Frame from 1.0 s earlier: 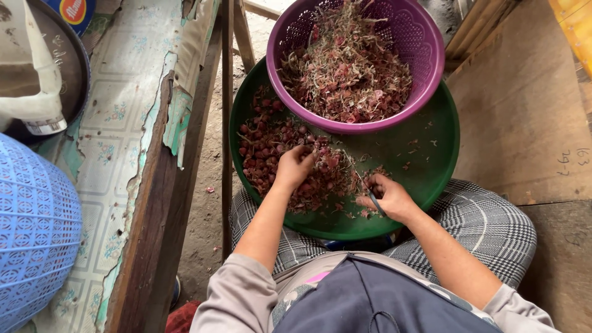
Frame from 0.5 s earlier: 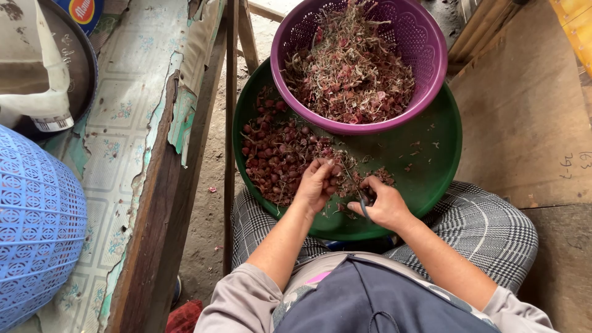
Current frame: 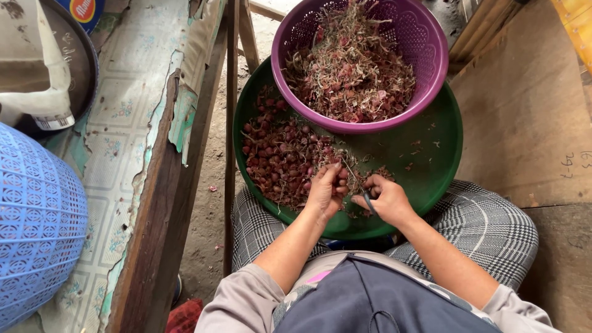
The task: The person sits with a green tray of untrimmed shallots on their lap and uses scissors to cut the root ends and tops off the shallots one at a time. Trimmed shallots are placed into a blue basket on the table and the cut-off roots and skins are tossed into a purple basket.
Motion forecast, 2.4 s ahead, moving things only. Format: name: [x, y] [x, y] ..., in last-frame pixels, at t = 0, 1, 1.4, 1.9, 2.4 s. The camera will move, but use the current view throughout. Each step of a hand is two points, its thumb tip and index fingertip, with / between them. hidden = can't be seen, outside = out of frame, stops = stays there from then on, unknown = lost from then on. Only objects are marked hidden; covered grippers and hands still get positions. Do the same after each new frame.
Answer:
scissors with dark blue handles: [364, 192] [286, 165] [236, 169] [375, 177] [365, 195]
small handful of red shallots: [340, 179] [270, 162] hidden hidden hidden
left hand: [337, 165]/[336, 166] [258, 144]/[264, 152] outside [326, 180]/[326, 177] [329, 176]/[326, 167]
right hand: [354, 200]/[364, 191] [281, 192]/[275, 164] [232, 196]/[218, 161] [367, 190]/[372, 176] [356, 205]/[362, 188]

